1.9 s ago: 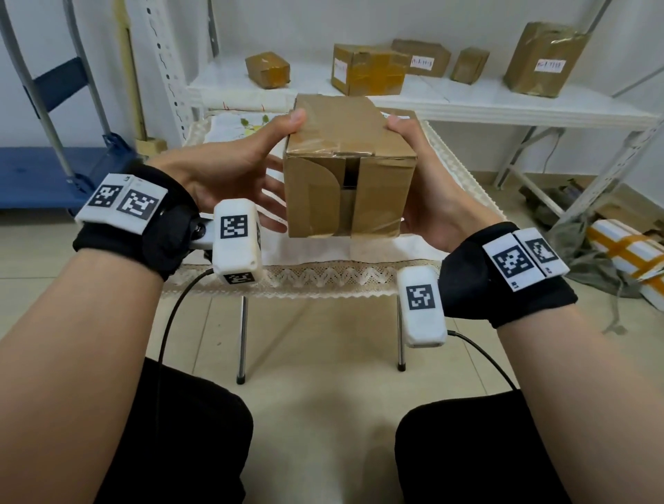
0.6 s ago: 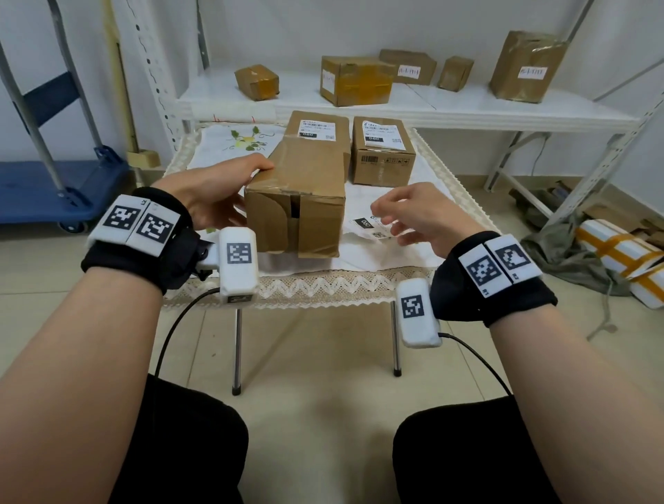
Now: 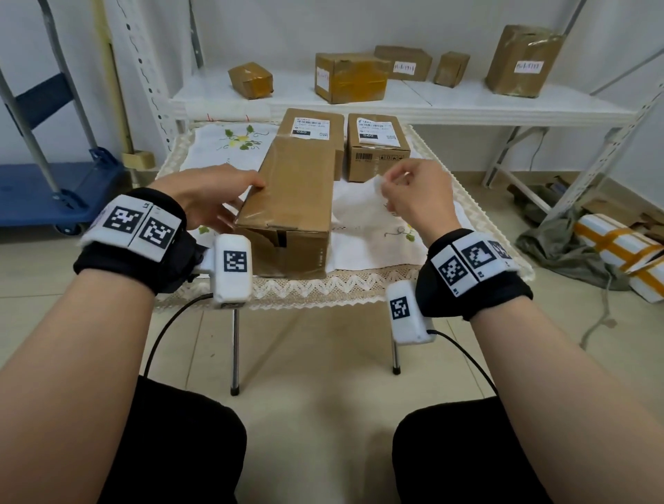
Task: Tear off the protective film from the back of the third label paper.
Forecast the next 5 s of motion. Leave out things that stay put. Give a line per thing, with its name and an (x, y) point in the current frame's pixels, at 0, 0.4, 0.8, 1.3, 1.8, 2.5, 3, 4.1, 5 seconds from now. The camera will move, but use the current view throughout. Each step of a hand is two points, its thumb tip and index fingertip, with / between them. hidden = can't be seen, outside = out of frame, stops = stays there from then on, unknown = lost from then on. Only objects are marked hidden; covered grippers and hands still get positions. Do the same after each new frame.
long taped cardboard box: (290, 206) (302, 214) stops
white printed shipping label: (363, 203) (392, 174) (361, 159) (350, 162) (355, 172) (356, 188) (361, 186) (370, 190) (369, 184)
left hand: (265, 182)/(264, 199) (326, 162)/(318, 132) (366, 178)/(366, 165) (365, 173)/(353, 161) (368, 166)/(352, 161) (352, 163)/(353, 162) (347, 161)/(350, 161) (346, 170)/(347, 172) (358, 184)/(352, 180)
right hand: (382, 183)/(379, 186) (385, 170)/(385, 173) (371, 176)/(377, 156) (358, 164)/(361, 156) (363, 172)/(358, 155) (361, 175)/(370, 164) (354, 172)/(366, 178) (358, 181)/(361, 180) (360, 171)/(363, 168)

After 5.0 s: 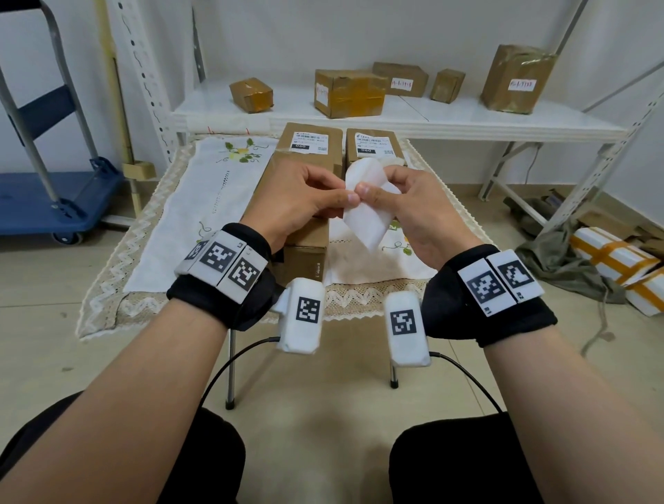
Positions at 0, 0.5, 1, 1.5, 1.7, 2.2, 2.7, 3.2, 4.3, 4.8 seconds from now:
white printed shipping label: (366, 200) (370, 199) (361, 180) (374, 187) (370, 197) (374, 195) (368, 189) (359, 186) stops
translucent protective film: hidden hidden (378, 214) (389, 215) (384, 217) (380, 226) (385, 222) (379, 217) (392, 215) (396, 211)
left hand: (356, 199)/(350, 196) (354, 200)/(349, 197) (354, 199)/(349, 198) (356, 199)/(347, 203) (348, 198)/(351, 193) (373, 193)/(363, 188) (356, 180)/(343, 181) (346, 177)/(335, 177) (352, 181)/(339, 183) (352, 180)/(339, 183)
right hand: (358, 187)/(361, 183) (365, 204)/(363, 189) (352, 215)/(357, 198) (369, 208)/(369, 192) (360, 199)/(368, 194) (363, 197)/(364, 190) (366, 188)/(367, 185) (352, 205)/(361, 184) (362, 214)/(369, 185) (372, 201)/(377, 180)

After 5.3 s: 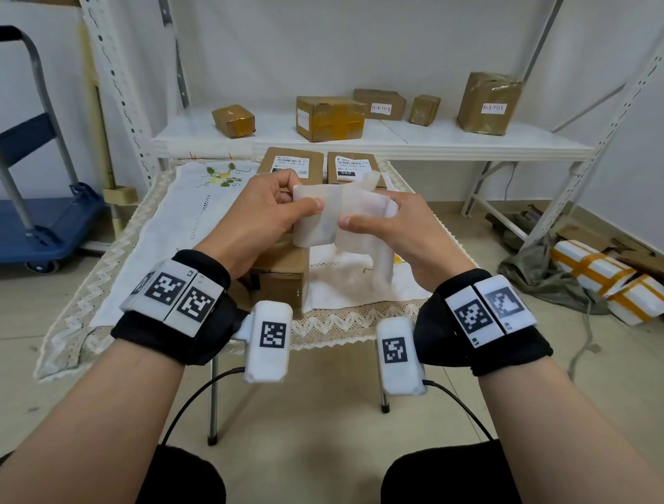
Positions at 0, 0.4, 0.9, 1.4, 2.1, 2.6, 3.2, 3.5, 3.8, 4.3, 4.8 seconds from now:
white printed shipping label: (332, 212) (335, 211) (330, 209) (337, 212) (341, 217) (341, 222) (328, 208) stops
translucent protective film: (368, 237) (371, 238) (376, 239) (383, 222) (383, 217) (378, 230) (375, 242) (374, 244) (378, 238) (379, 215) (376, 214)
left hand: (321, 200)/(306, 201) (322, 197)/(305, 198) (319, 192)/(305, 194) (320, 197)/(308, 199) (323, 204)/(308, 206) (324, 206)/(307, 203) (315, 186)/(310, 178) (320, 187)/(305, 186) (317, 190)/(300, 190) (324, 196)/(308, 198) (317, 190)/(315, 199)
right hand: (343, 221)/(348, 205) (352, 209)/(350, 199) (353, 205)/(357, 192) (347, 232)/(366, 189) (360, 228)/(366, 194) (351, 209)/(370, 217) (355, 207)/(378, 206) (342, 235)/(350, 220) (343, 231)/(354, 224) (361, 232)/(376, 233) (356, 236)/(370, 231)

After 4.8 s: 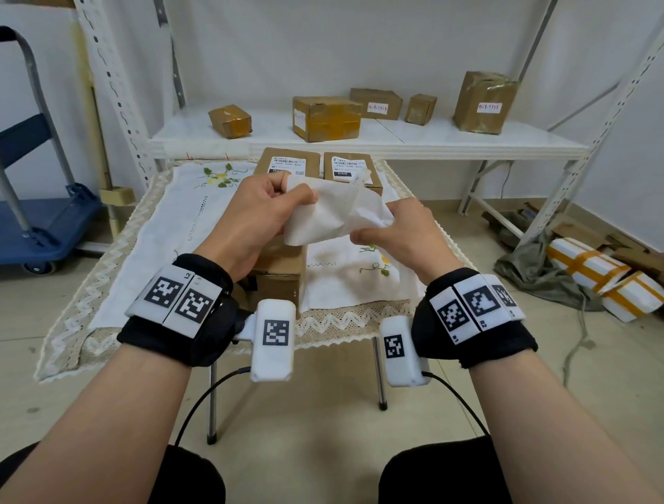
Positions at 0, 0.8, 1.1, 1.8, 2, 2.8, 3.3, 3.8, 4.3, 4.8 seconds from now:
white printed shipping label: (326, 209) (322, 211) (320, 204) (305, 199) (305, 201) (316, 211) (304, 217) (302, 216) (306, 211) (303, 207)
translucent protective film: (371, 215) (373, 241) (375, 240) (369, 247) (370, 246) (368, 217) (368, 252) stops
left hand: (313, 192)/(311, 201) (309, 189)/(313, 185) (305, 184)/(311, 181) (290, 176)/(299, 175) (292, 177)/(300, 178) (303, 190)/(311, 193) (301, 196)/(305, 197) (298, 191)/(301, 187) (294, 186)/(300, 185) (292, 181)/(298, 181)
right hand: (351, 237)/(365, 231) (360, 195)/(359, 220) (364, 191)/(357, 205) (335, 213)/(338, 205) (329, 236)/(338, 225) (356, 220)/(353, 205) (334, 228)/(341, 228) (344, 221)/(340, 220) (353, 218)/(348, 222) (327, 249)/(338, 239)

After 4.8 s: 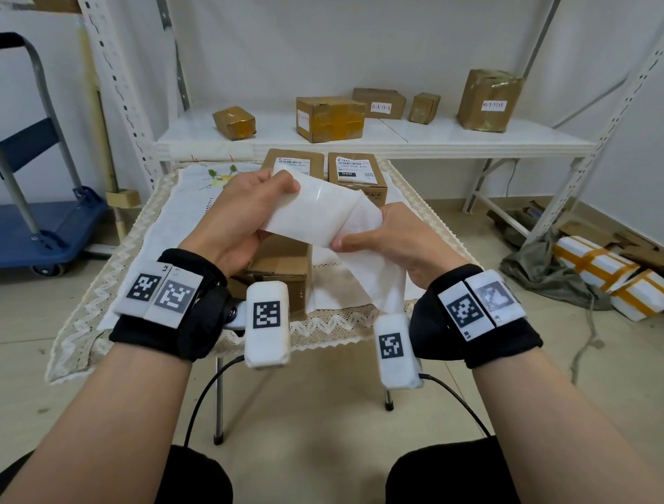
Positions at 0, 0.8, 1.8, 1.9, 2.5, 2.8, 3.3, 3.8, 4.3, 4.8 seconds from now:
white printed shipping label: (309, 208) (310, 213) (305, 208) (298, 206) (266, 191) (265, 187) (268, 178) (262, 160) (247, 185) (261, 188)
translucent protective film: (373, 255) (384, 259) (382, 255) (376, 250) (374, 239) (365, 246) (401, 237) stops
left hand: (298, 182)/(304, 182) (298, 182)/(304, 184) (289, 178)/(291, 181) (280, 175)/(283, 177) (257, 172)/(259, 169) (257, 168)/(256, 167) (264, 154)/(269, 160) (263, 146)/(257, 148) (242, 174)/(244, 169) (254, 182)/(252, 180)
right hand: (334, 249)/(344, 239) (343, 250)/(364, 236) (336, 238)/(362, 248) (336, 226)/(353, 239) (374, 181)/(379, 201) (378, 197)/(380, 201) (416, 189)/(411, 191) (375, 191)/(368, 189) (299, 212)/(299, 220) (304, 223)/(301, 221)

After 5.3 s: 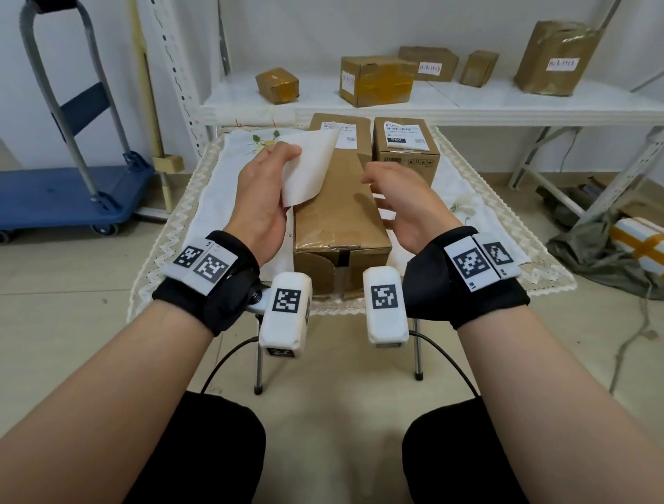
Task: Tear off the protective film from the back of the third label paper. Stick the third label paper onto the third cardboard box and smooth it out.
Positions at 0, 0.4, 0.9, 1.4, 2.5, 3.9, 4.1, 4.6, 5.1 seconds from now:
white printed shipping label: (307, 165) (332, 141) (342, 152) (329, 164) (329, 185) (334, 194) (334, 197) stops
left hand: (303, 148)/(306, 147) (346, 150)/(330, 150) (369, 169)/(348, 135) (309, 148)/(314, 127) (333, 180)/(330, 153) (338, 190)/(335, 177) (336, 199)/(332, 177) (338, 223)/(327, 171) (334, 230)/(318, 171)
right hand: (358, 177)/(351, 166) (362, 122)/(348, 138) (357, 159)/(364, 148) (338, 188)/(350, 155) (364, 190)/(353, 190) (366, 203)/(350, 206) (361, 205)/(346, 204) (343, 211)/(337, 187) (341, 224)/(339, 178)

